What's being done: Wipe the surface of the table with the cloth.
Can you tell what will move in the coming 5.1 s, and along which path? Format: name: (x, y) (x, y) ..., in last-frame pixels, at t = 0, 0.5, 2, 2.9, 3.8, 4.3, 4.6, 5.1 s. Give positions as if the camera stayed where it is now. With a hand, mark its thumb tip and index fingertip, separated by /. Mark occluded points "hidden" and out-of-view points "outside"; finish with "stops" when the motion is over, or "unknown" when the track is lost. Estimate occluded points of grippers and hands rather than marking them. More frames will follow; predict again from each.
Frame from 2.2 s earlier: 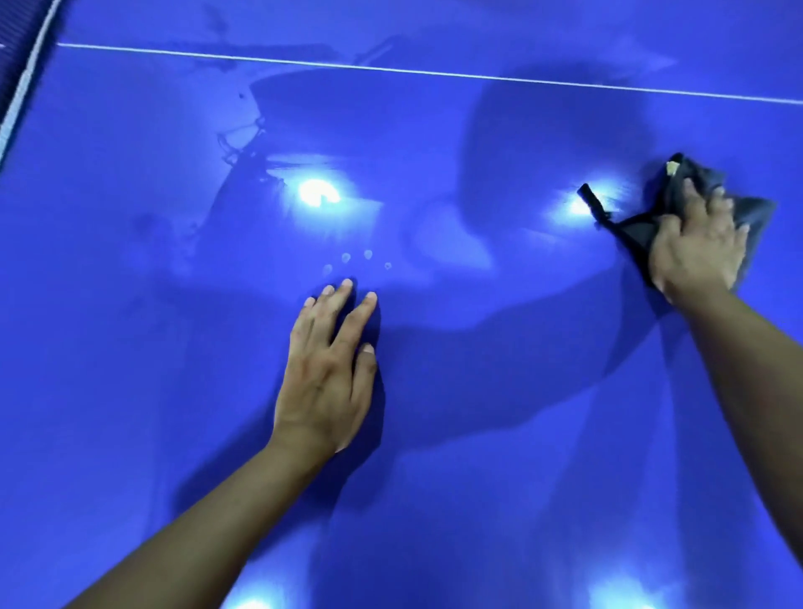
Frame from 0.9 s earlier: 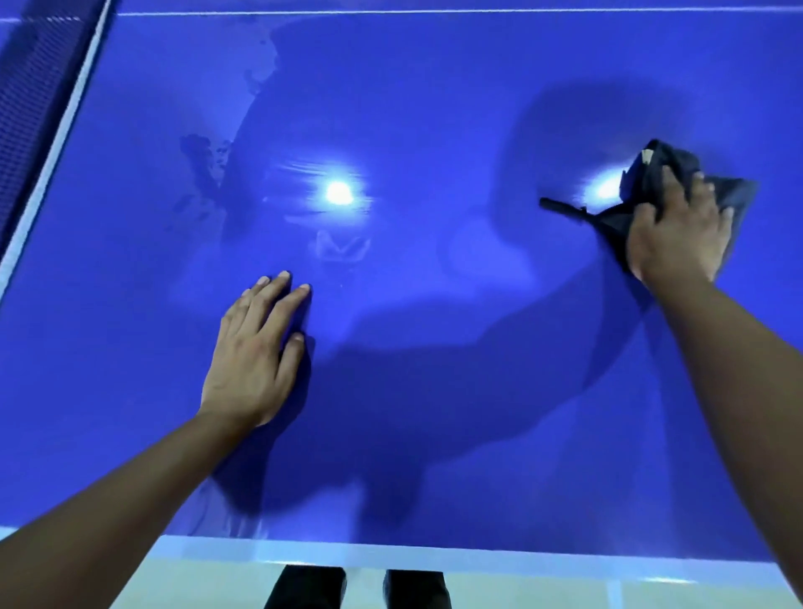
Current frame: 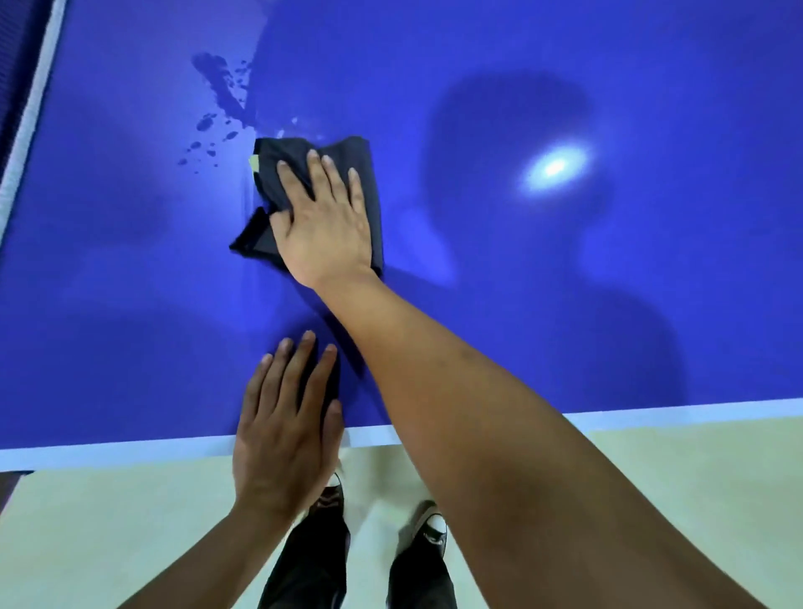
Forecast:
dark grey cloth: (314, 203) (645, 236) (551, 349) (241, 314) outside outside (176, 56) (135, 312)
left hand: (326, 397)/(319, 350) (334, 393)/(323, 349) (199, 498)/(191, 446) (94, 300)/(102, 262) (92, 115)/(82, 80) (90, 114)/(83, 81) (72, 102)/(74, 88) (23, 350)/(34, 299)
right hand: (288, 211)/(293, 167) (630, 245)/(638, 206) (535, 361)/(550, 310) (209, 322)/(213, 263) outside outside (155, 68)/(141, 31) (99, 337)/(86, 281)

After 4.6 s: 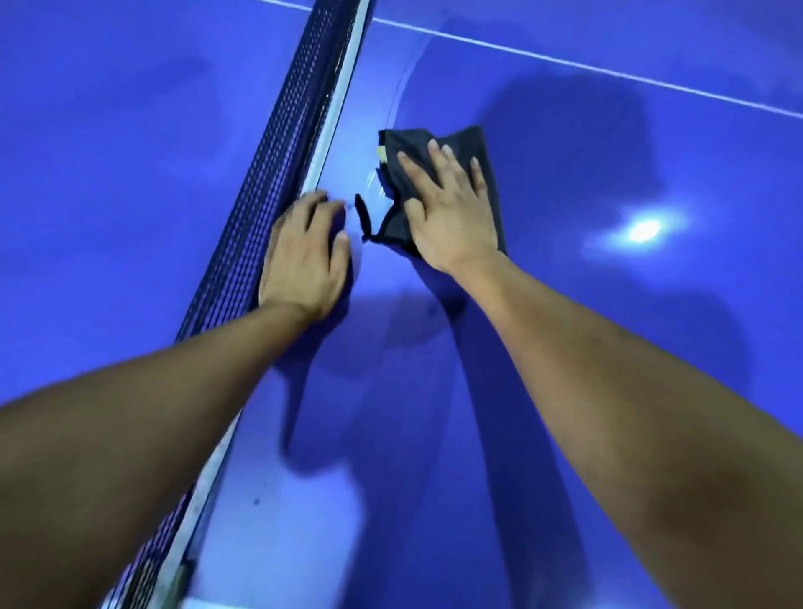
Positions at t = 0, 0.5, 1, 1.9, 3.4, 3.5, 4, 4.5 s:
dark grey cloth: (437, 191) (372, 498) (285, 545) (376, 102) (366, 113) (388, 130) (627, 249) (339, 194)
left hand: (340, 235)/(337, 210) (276, 536)/(287, 470) (48, 496)/(83, 434) (268, 136)/(274, 109) (236, 202)/(244, 178) (220, 245)/(229, 215) (211, 282)/(220, 241) (203, 277)/(215, 240)
right hand: (416, 202)/(409, 159) (336, 521)/(328, 447) (259, 567)/(222, 512) (350, 98)/(350, 62) (341, 114)/(348, 74) (365, 131)/(370, 91) (604, 246)/(642, 221) (302, 199)/(324, 156)

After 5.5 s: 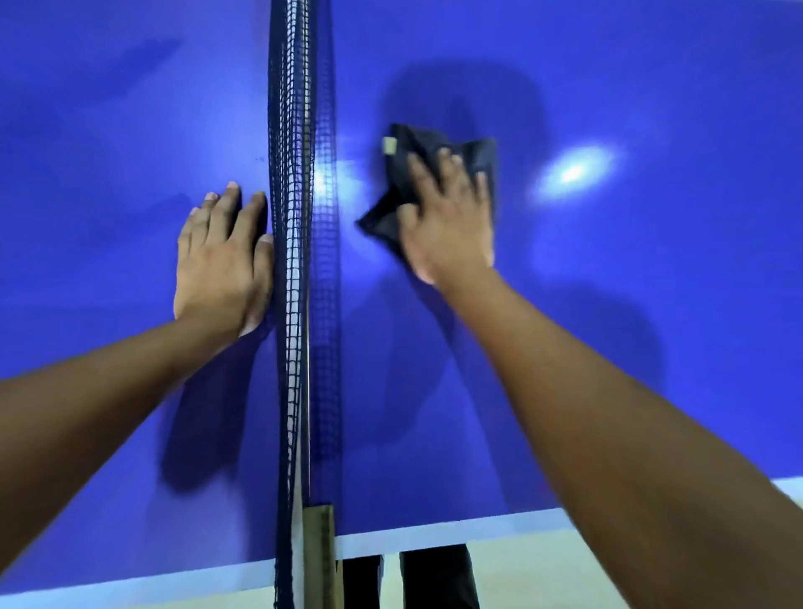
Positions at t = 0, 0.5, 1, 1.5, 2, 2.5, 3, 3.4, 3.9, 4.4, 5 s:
dark grey cloth: (435, 195) (461, 232) (635, 279) (467, 361) (521, 401) (513, 453) (630, 461) (570, 537) outside (187, 520) (193, 477)
left hand: (259, 236)/(250, 198) (240, 447)/(227, 390) (239, 460)/(229, 401) (234, 468)/(223, 403) (231, 459)/(222, 398) (223, 451)/(216, 397) (241, 464)/(229, 408) outside/(223, 556) outside outside outside
right hand: (410, 209)/(420, 159) (440, 244)/(443, 197) (607, 285)/(625, 243) (446, 378)/(447, 322) (499, 421)/(506, 358) (498, 486)/(494, 424) (626, 478)/(618, 441) (608, 522)/(583, 473) outside/(50, 499) (156, 549)/(185, 478) (163, 484)/(184, 412)

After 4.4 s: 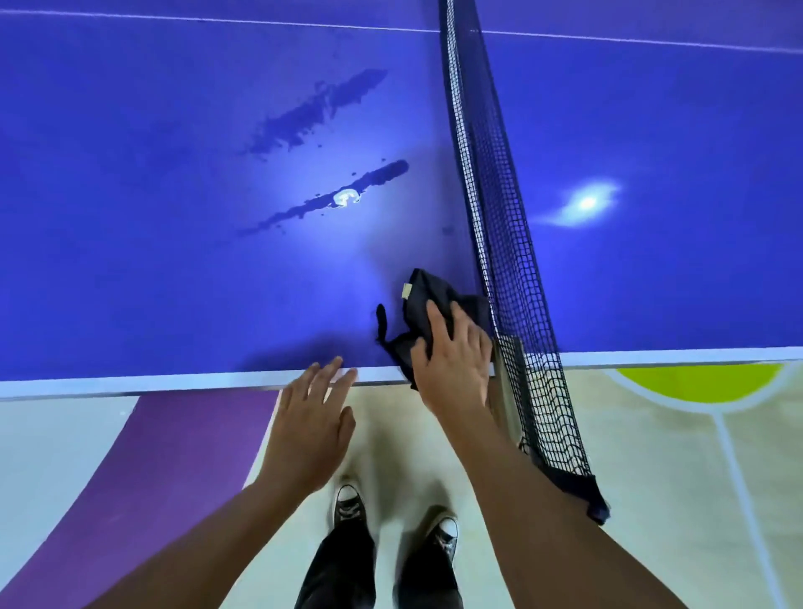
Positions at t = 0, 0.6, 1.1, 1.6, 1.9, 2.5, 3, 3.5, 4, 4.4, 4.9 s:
dark grey cloth: (439, 329) (438, 308) (426, 181) (424, 47) (420, 36) (423, 143) (434, 255) (394, 319) (383, 206) (383, 108) (387, 36)
left hand: (343, 411)/(346, 384) (320, 304)/(320, 283) (323, 157)/(326, 138) (330, 158)/(329, 136) (327, 155)/(328, 134) (330, 147)/(328, 135) (341, 304)/(343, 273) (324, 330)/(329, 292) (298, 239)/(299, 213) (275, 156)/(263, 137) (278, 161)/(268, 137)
right hand: (423, 343)/(434, 307) (419, 312)/(428, 273) (412, 180)/(420, 152) (411, 46)/(420, 25) (407, 36)/(416, 15) (412, 141)/(422, 116) (421, 257)/(431, 224) (375, 323)/(383, 285) (369, 208)/(378, 176) (372, 108)/(380, 83) (379, 34)/(382, 15)

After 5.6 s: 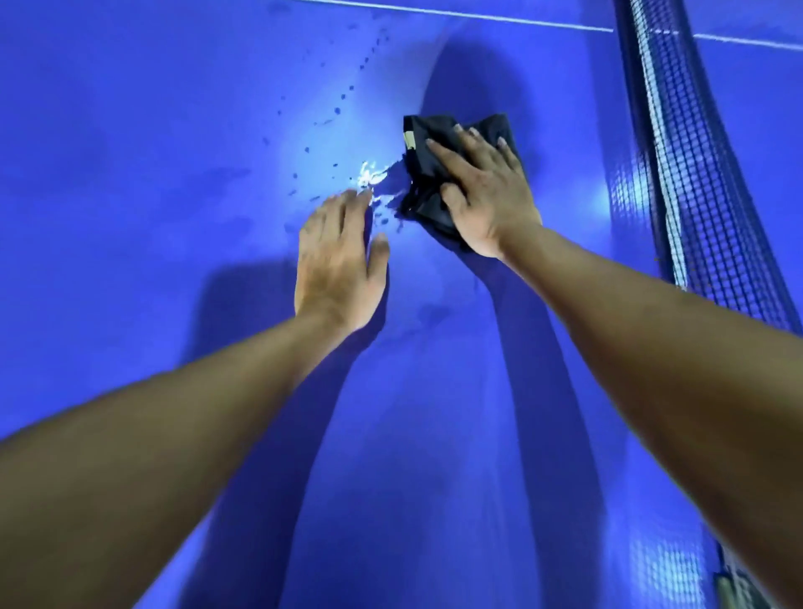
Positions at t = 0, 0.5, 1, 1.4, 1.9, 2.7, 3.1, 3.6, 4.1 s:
dark grey cloth: (457, 178) (435, 508) (381, 528) (391, 318) (421, 85) (425, 19) (346, 167) (279, 526) (238, 428)
left hand: (374, 235)/(361, 198) (298, 583)/(293, 512) outside/(277, 556) (297, 412)/(285, 351) (274, 139)/(263, 94) (275, 119)/(270, 87) (234, 173)/(245, 149) outside/(185, 547) (121, 470)/(141, 424)
right hand: (448, 184)/(434, 141) (427, 525)/(407, 462) (370, 538)/(343, 477) (376, 326)/(362, 272) (407, 85)/(403, 46) (412, 17)/outside (339, 178)/(317, 136) (266, 545)/(234, 485) (234, 434)/(200, 387)

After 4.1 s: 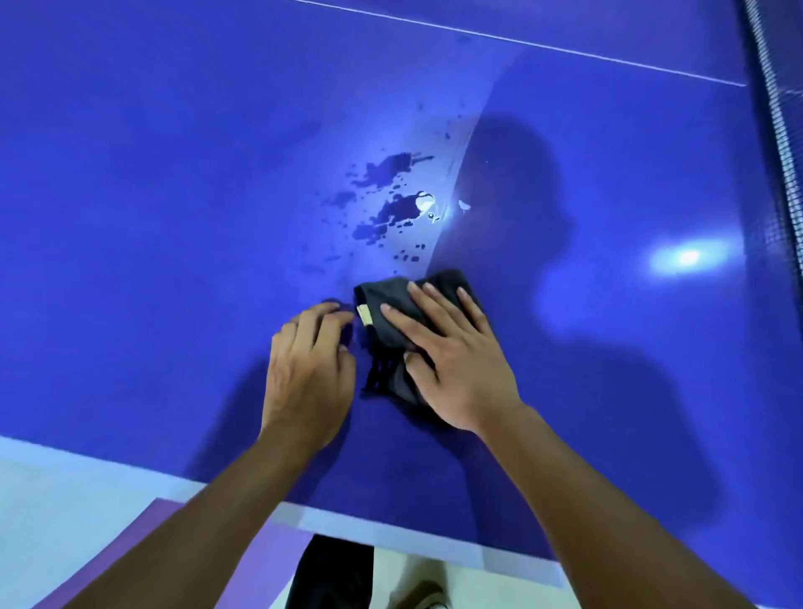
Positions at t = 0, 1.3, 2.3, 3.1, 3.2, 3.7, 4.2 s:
dark grey cloth: (418, 343) (450, 61) (311, 472) (456, 274) (456, 229) (475, 127) (663, 111)
left hand: (335, 352)/(345, 324) (339, 152)/(346, 130) (231, 467)/(239, 426) (386, 316)/(383, 283) (392, 283)/(387, 252) (471, 207)/(463, 174) (544, 165)/(523, 141)
right hand: (414, 347)/(394, 304) (436, 59)/(437, 32) (280, 487)/(289, 424) (436, 269)/(446, 226) (440, 223)/(447, 184) (462, 127)/(462, 95) (652, 105)/(662, 79)

